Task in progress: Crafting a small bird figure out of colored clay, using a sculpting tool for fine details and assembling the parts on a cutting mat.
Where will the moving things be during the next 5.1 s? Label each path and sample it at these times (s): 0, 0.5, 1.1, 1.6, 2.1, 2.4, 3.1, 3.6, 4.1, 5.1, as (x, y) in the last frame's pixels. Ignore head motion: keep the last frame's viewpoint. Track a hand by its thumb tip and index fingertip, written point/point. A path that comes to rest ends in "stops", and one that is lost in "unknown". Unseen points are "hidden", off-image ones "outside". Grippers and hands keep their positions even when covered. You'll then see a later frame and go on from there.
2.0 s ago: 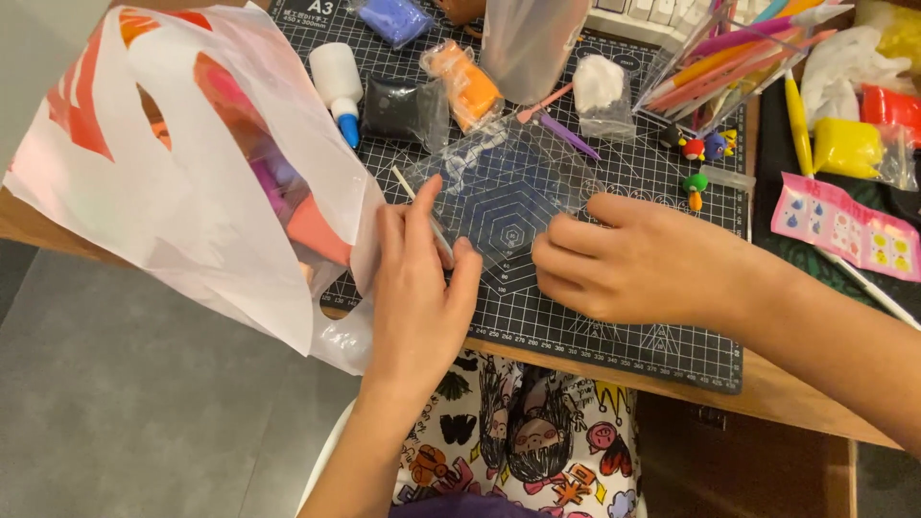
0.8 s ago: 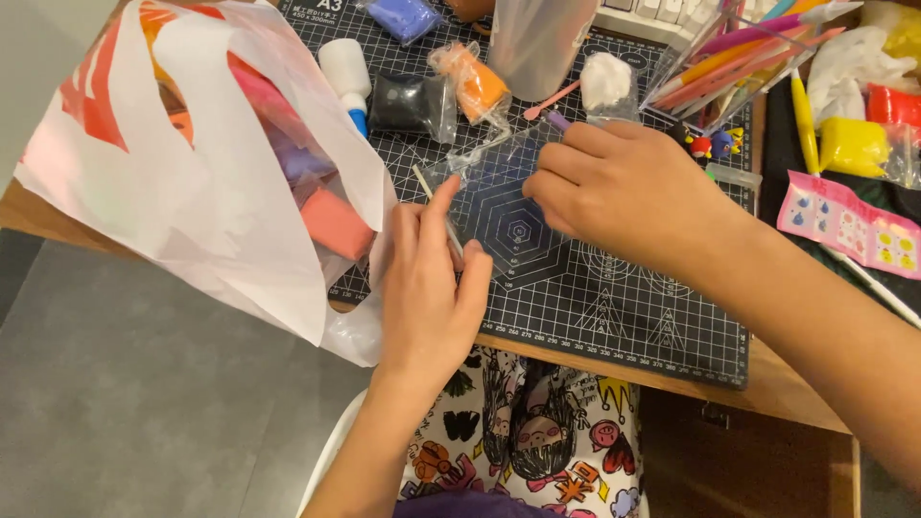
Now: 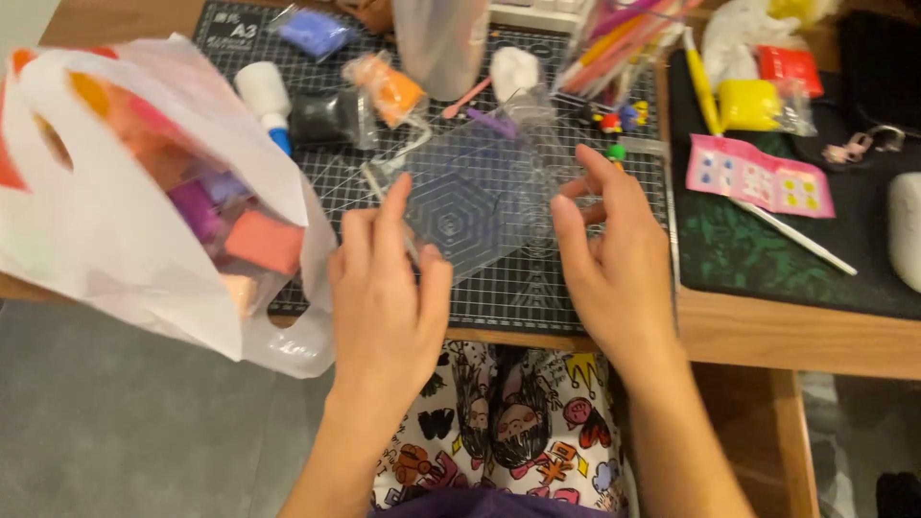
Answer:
clear acrylic press plate with grid: (468, 199) (488, 358) (503, 379) (514, 390) (519, 408) (521, 429) (547, 480) (547, 449) (541, 438) (539, 447)
silver craft knife: (794, 236) (794, 236) (791, 245) (836, 273) (711, 443) (760, 460) outside outside outside outside
tiny black clay strip: hidden (529, 352) (536, 373) (542, 392) (546, 408) (548, 432) (575, 491) (566, 474) (553, 474) (551, 483)
left hand: (429, 246)/(406, 179) (397, 358)/(493, 267) (401, 374)/(509, 278) (413, 412)/(505, 291) (408, 420)/(509, 312) (411, 450)/(509, 324) (422, 508)/(535, 353) (446, 435)/(569, 342) (454, 399)/(578, 358) (451, 415)/(582, 365)
right hand: (564, 203)/(580, 152) (579, 310)/(550, 274) (805, 275)/(831, 240) (873, 321)/(875, 312) (756, 495)/(727, 446) outside/(776, 496) outside outside outside outside

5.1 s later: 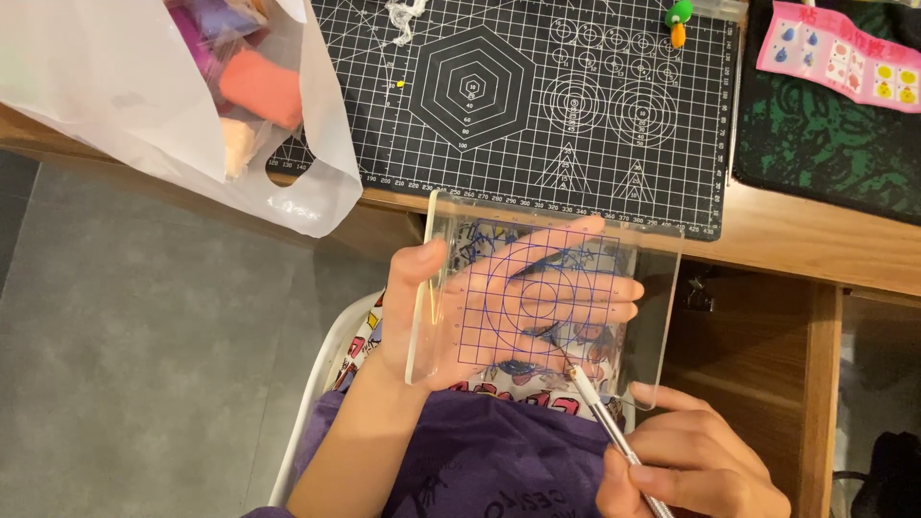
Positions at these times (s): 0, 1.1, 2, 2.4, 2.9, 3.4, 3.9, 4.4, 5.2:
left hand: (447, 241)/(600, 228) (452, 246)/(603, 232) (451, 247)/(603, 230) (455, 253)/(606, 231) (454, 259)/(607, 232) (458, 251)/(609, 229) (457, 250)/(608, 227) (448, 253)/(603, 222) (461, 251)/(611, 229)

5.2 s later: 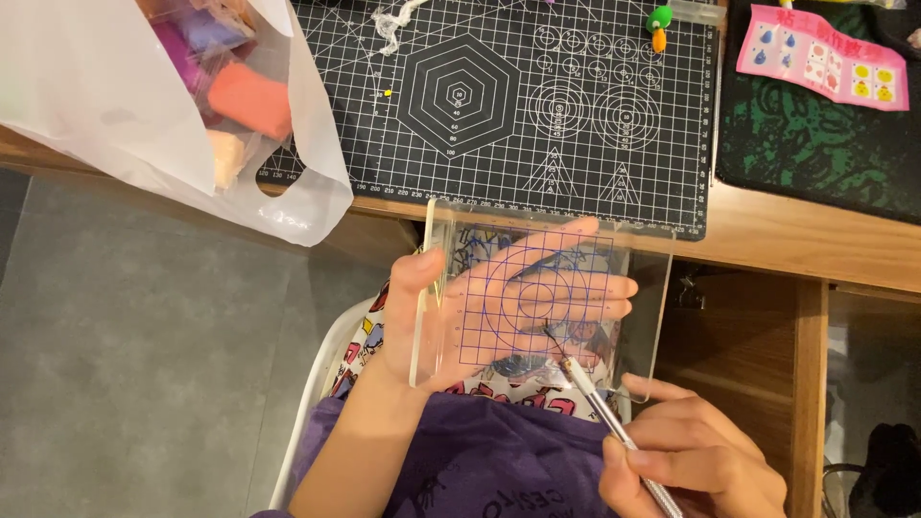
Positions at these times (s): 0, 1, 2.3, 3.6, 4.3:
clear acrylic press plate with grid: (538, 299) (540, 297) (509, 131) (545, 128) (554, 118)
silver craft knife: (612, 423) (616, 424) (869, 141) (841, 128) (841, 128)
tiny black clay strip: (550, 332) (549, 332) hidden (558, 135) (558, 135)
left hand: (444, 254)/(593, 228) (440, 242)/(593, 228) (458, 65)/(454, 17) (469, 60)/(477, 11) (470, 53)/(484, 14)
right hand: (607, 434)/(634, 462) (610, 436)/(636, 460) (856, 166)/(871, 112) (566, 171)/(564, 146) (575, 169)/(573, 143)

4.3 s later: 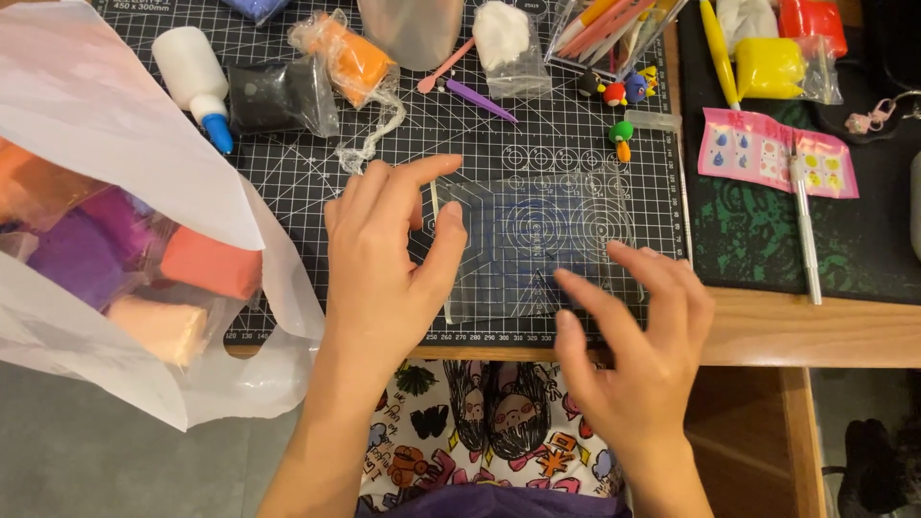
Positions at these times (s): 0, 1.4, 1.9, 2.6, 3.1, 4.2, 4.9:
tiny black clay strip: (550, 269) hidden hidden hidden (691, 233) (532, 313) (531, 317)
left hand: (452, 208)/(461, 166) (495, 245)/(512, 210) (497, 243)/(513, 209) (502, 246)/(516, 215) (506, 246)/(520, 213) (540, 321)/(539, 304) (541, 322)/(543, 313)
right hand: (568, 301)/(563, 275) (565, 287)/(553, 251) (565, 289)/(552, 253) (568, 294)/(555, 254) (791, 320)/(685, 234) (626, 322)/(534, 310) (638, 331)/(539, 317)

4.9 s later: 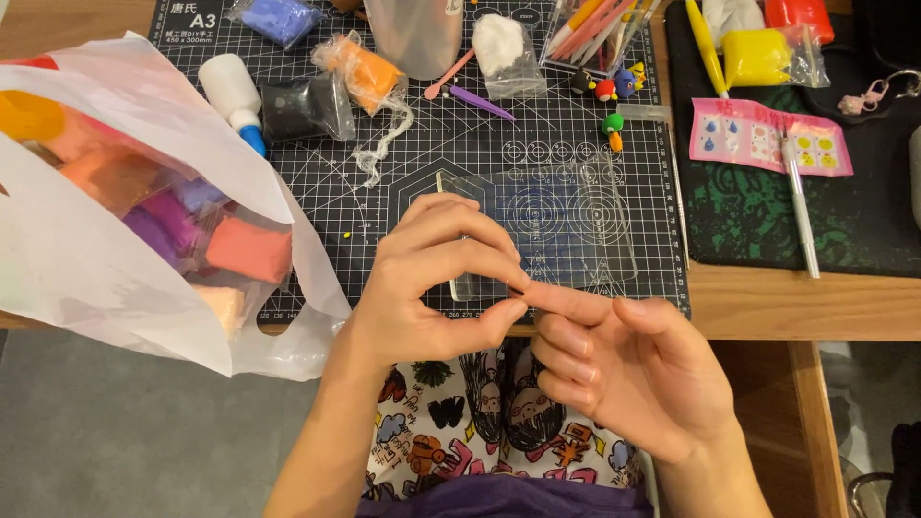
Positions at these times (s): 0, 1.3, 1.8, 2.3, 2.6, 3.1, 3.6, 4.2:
tiny black clay strip: (515, 291) (526, 325) (524, 345) (529, 352) (529, 351) (526, 351) (529, 352) (533, 353)
left hand: (524, 295)/(525, 285) (529, 333)/(524, 313) (534, 343)/(532, 347) (540, 353)/(538, 348) (540, 353)/(539, 353) (543, 356)/(543, 356) (551, 350)/(539, 355) (544, 354)/(537, 357)
right hand: (616, 301)/(526, 294) (620, 339)/(524, 320) (620, 356)/(525, 339) (626, 356)/(532, 347) (627, 357)/(530, 346) (624, 356)/(533, 347) (625, 355)/(532, 342) (628, 354)/(533, 351)

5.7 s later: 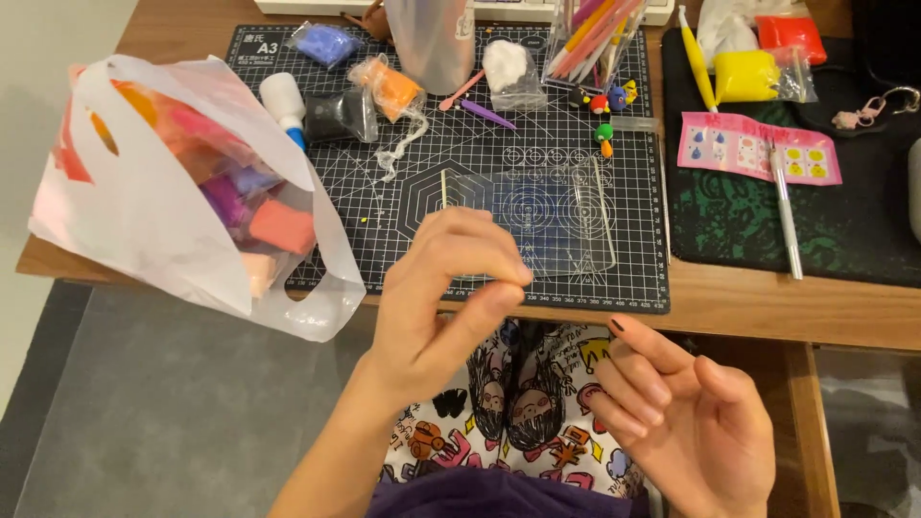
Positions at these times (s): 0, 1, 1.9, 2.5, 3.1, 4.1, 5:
tiny black clay strip: (617, 324) (622, 322) (582, 142) (548, 273) hidden hidden hidden
left hand: (507, 290)/(524, 278) (480, 232)/(501, 251) (482, 95)/(483, 82) (498, 235)/(529, 204) (515, 274)/(510, 288) (528, 279)/(522, 283) (531, 287)/(524, 296)
right hand: (699, 356)/(616, 321) (698, 351)/(619, 321) (653, 175)/(585, 147) (644, 290)/(544, 267) (628, 304)/(521, 290) (628, 308)/(526, 288) (630, 319)/(527, 298)

